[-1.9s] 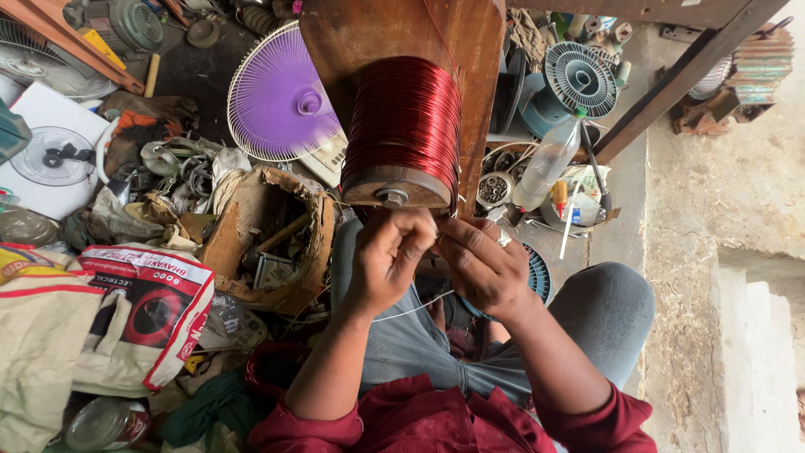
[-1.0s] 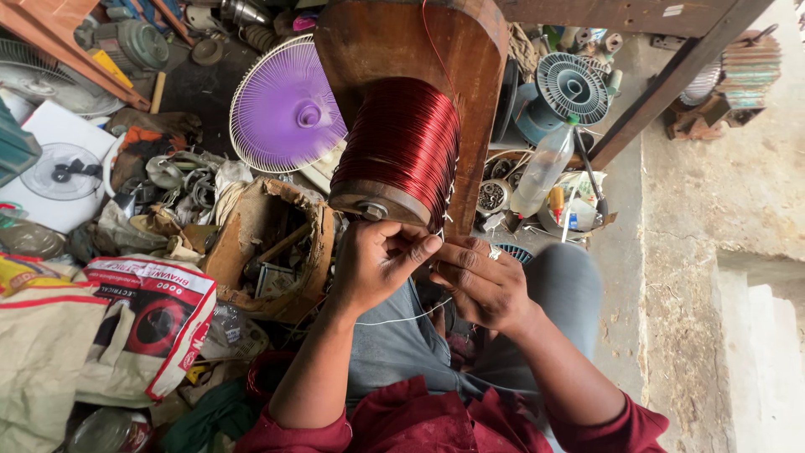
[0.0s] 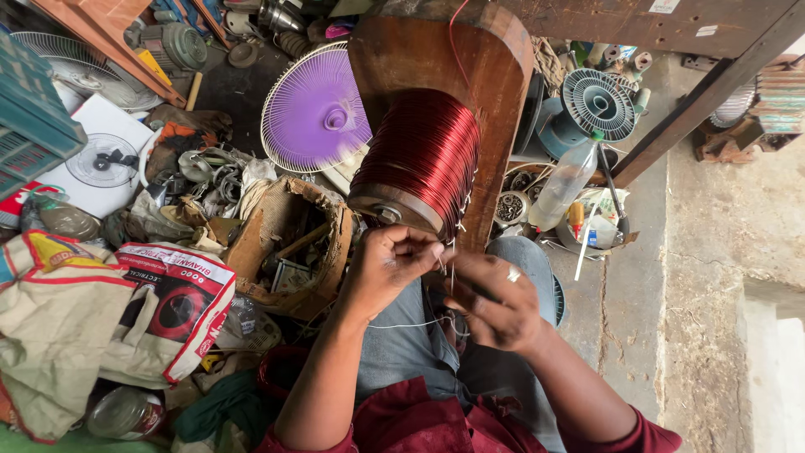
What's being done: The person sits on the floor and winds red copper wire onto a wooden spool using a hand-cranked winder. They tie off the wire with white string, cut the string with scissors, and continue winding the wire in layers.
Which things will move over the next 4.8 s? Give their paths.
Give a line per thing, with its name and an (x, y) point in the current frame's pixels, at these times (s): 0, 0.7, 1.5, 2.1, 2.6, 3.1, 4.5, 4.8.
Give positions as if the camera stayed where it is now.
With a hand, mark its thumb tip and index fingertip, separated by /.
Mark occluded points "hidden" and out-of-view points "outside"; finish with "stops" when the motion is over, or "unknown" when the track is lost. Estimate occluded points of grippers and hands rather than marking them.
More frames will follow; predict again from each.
white string: (440, 318) (436, 297) (438, 315) (442, 309) (442, 305) (446, 309) (448, 319) (445, 311)
left hand: (437, 255)/(440, 247) (426, 258)/(436, 255) (445, 269)/(461, 250) (445, 258)/(443, 248) (455, 284)/(443, 272) (438, 267)/(442, 265) (451, 263)/(462, 254) (441, 258)/(439, 250)
right hand: (448, 300)/(455, 288) (503, 247)/(483, 265) (442, 302)/(442, 294) (463, 295)/(465, 295) (480, 282)/(477, 290) (489, 277)/(483, 288) (459, 305)/(457, 300) (458, 303)/(460, 300)

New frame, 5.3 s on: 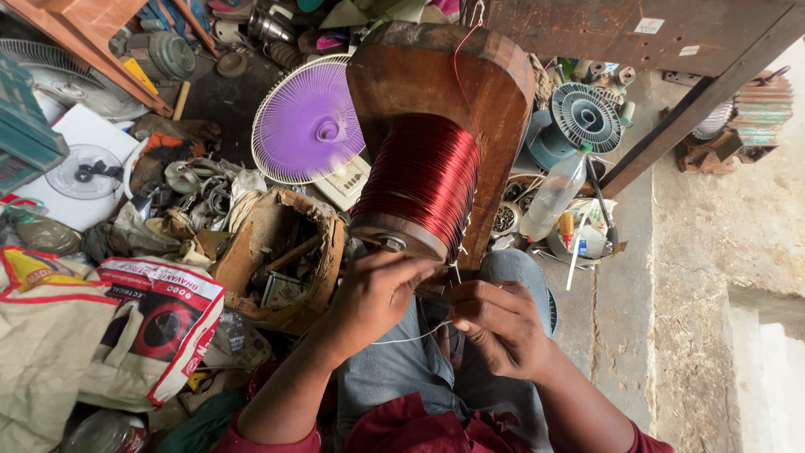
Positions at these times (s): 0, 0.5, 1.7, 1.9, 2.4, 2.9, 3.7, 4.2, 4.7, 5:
wooden winding form with red copper coil: (421, 176) (421, 180) (422, 151) (422, 156) (422, 162) (425, 158) (423, 153) (425, 158) stops
white string: (440, 326) (436, 313) (483, 342) (487, 339) (480, 345) (465, 321) (432, 332) (465, 327) (439, 332) (437, 330)
left hand: (426, 277)/(431, 264) (409, 261)/(412, 276) (459, 246)/(449, 238) (459, 251)/(454, 242) (479, 267)/(468, 250) (481, 267)/(466, 246) (471, 251)/(464, 249) (447, 252)/(446, 242) (438, 250)/(443, 235) (427, 246)/(432, 236)
right hand: (454, 323)/(459, 317) (465, 327)/(461, 321) (492, 235)/(478, 226) (498, 245)/(487, 237) (500, 259)/(485, 247) (498, 260)/(483, 254) (475, 285)/(501, 225) (490, 242)/(493, 235) (466, 251)/(463, 241) (468, 256)/(463, 240)

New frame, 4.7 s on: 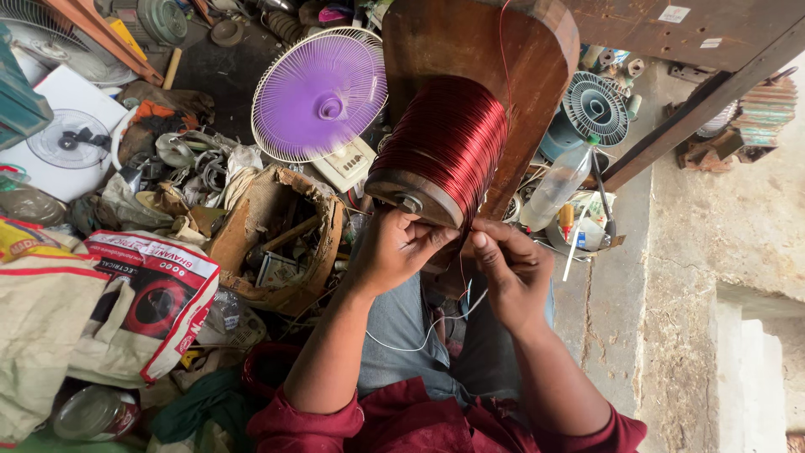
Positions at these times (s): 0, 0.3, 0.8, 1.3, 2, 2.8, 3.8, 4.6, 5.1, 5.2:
white string: (447, 318) (445, 317) (445, 319) (444, 317) (450, 313) (438, 294) (459, 300) (443, 308) (477, 350) (470, 351)
left hand: (451, 236)/(456, 220) (439, 231)/(443, 222) (450, 261)/(448, 238) (451, 248)/(447, 214) (466, 260)/(443, 244) (458, 241)/(445, 239) (448, 239)/(447, 227) (437, 230)/(440, 221) (422, 233)/(427, 221) (422, 234)/(428, 226)
right hand: (477, 238)/(474, 227) (479, 243)/(475, 227) (473, 256)/(468, 238) (475, 250)/(471, 231) (459, 266)/(469, 224) (485, 246)/(506, 220) (489, 235)/(492, 228) (464, 252)/(473, 242) (485, 274)/(484, 265) (478, 279)/(476, 271)

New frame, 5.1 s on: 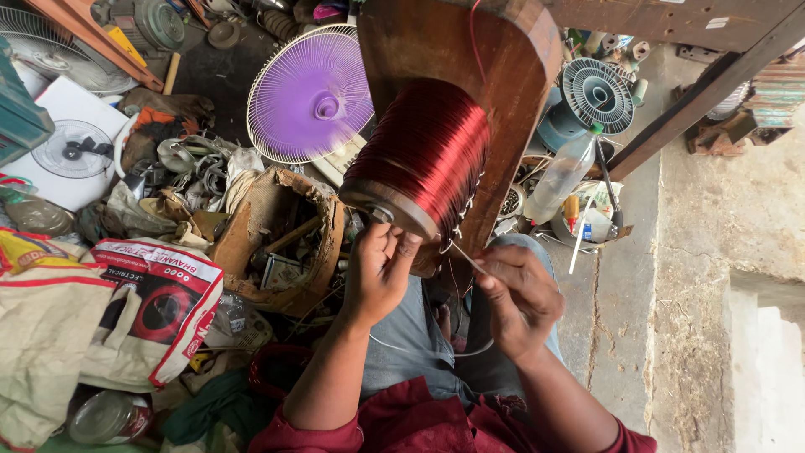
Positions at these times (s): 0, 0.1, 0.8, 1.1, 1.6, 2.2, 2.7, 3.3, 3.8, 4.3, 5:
white string: (475, 352) (468, 354) (453, 344) (485, 367) (483, 363) (465, 373) (471, 370) (483, 354) (484, 366) (482, 367) (484, 377)
left hand: (416, 235)/(422, 222) (417, 235)/(424, 227) (440, 261)/(435, 231) (433, 250)/(435, 234) (423, 254)/(430, 247) (436, 271)/(457, 256) (457, 265)/(452, 258) (424, 254)/(426, 249) (422, 272)/(421, 269) (436, 274)/(427, 281) (452, 287)/(467, 280)
right hand: (483, 274)/(481, 265) (475, 280)/(473, 271) (452, 266)/(455, 259) (459, 288)/(459, 279) (469, 283)/(464, 287) (435, 302)/(438, 300) (440, 302)/(444, 298) (467, 301)/(468, 303) (451, 312)/(455, 309) (461, 309)/(462, 310) (458, 340)/(462, 338)

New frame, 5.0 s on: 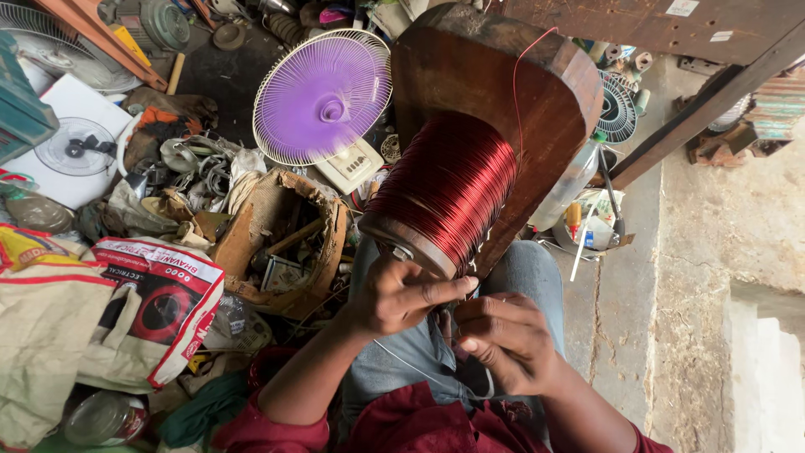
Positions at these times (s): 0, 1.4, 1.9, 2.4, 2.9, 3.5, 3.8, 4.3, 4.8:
white string: (487, 384) (487, 367) (494, 367) (494, 381) (415, 367) (442, 299) (469, 327) stops
left hand: (458, 292)/(473, 285) (435, 278)/(420, 269) (459, 312)/(446, 301) (469, 306)/(449, 296) (468, 310)/(441, 279) (528, 382)/(524, 381) (631, 429)/(643, 379) (600, 375)/(603, 369) (590, 326)/(606, 335)
right hand: (464, 346)/(467, 345) (481, 332)/(482, 330) (486, 319)/(484, 322) (480, 337)/(481, 338) (427, 350)/(435, 339) (616, 352)/(634, 336) (637, 366)/(635, 362) (519, 430)/(524, 433) (538, 427)/(547, 431)

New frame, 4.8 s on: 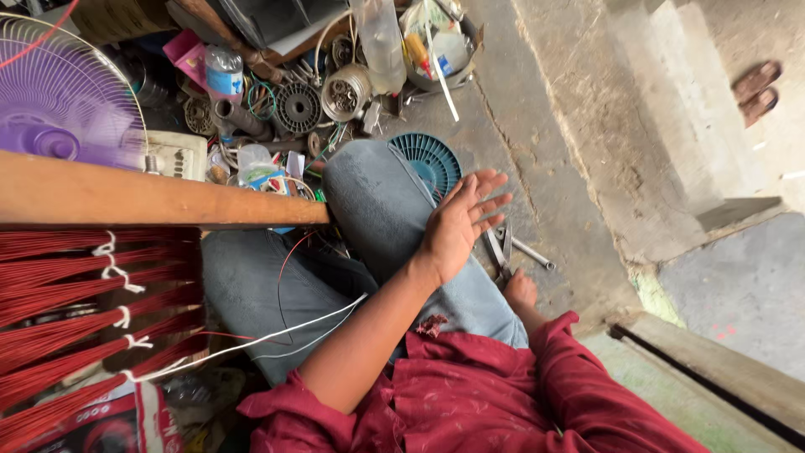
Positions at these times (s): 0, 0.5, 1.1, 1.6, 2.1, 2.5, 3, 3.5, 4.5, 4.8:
wooden winding form with red copper coil: (98, 296) (98, 296) (98, 296) (98, 296) (98, 296) (98, 296) (89, 231) (128, 199) (105, 207) (105, 207)
white string: (283, 332) (283, 332) (283, 332) (283, 332) (283, 332) (310, 339) (301, 366) (307, 367) (314, 382) (320, 375)
large metal scissors: (502, 258) (501, 259) (509, 250) (509, 227) (516, 201) (425, 259) (409, 276) (389, 291) (315, 293) (299, 295)
left hand: (468, 180)/(492, 173) (462, 181)/(488, 177) (459, 184)/(490, 181) (453, 182)/(486, 177) (434, 364)/(422, 366) (223, 304)/(190, 329) (200, 349)/(212, 342) (209, 340)/(226, 328) (215, 355)/(230, 354) (220, 340)/(228, 351)
right hand: (507, 269)/(516, 265) (502, 271)/(518, 256) (500, 265)/(521, 249) (496, 219)/(503, 230) (512, 282)/(512, 184) (484, 335)/(419, 246) (479, 340)/(415, 269) (449, 375)/(410, 295) (362, 393)/(358, 301) (353, 395)/(335, 298)

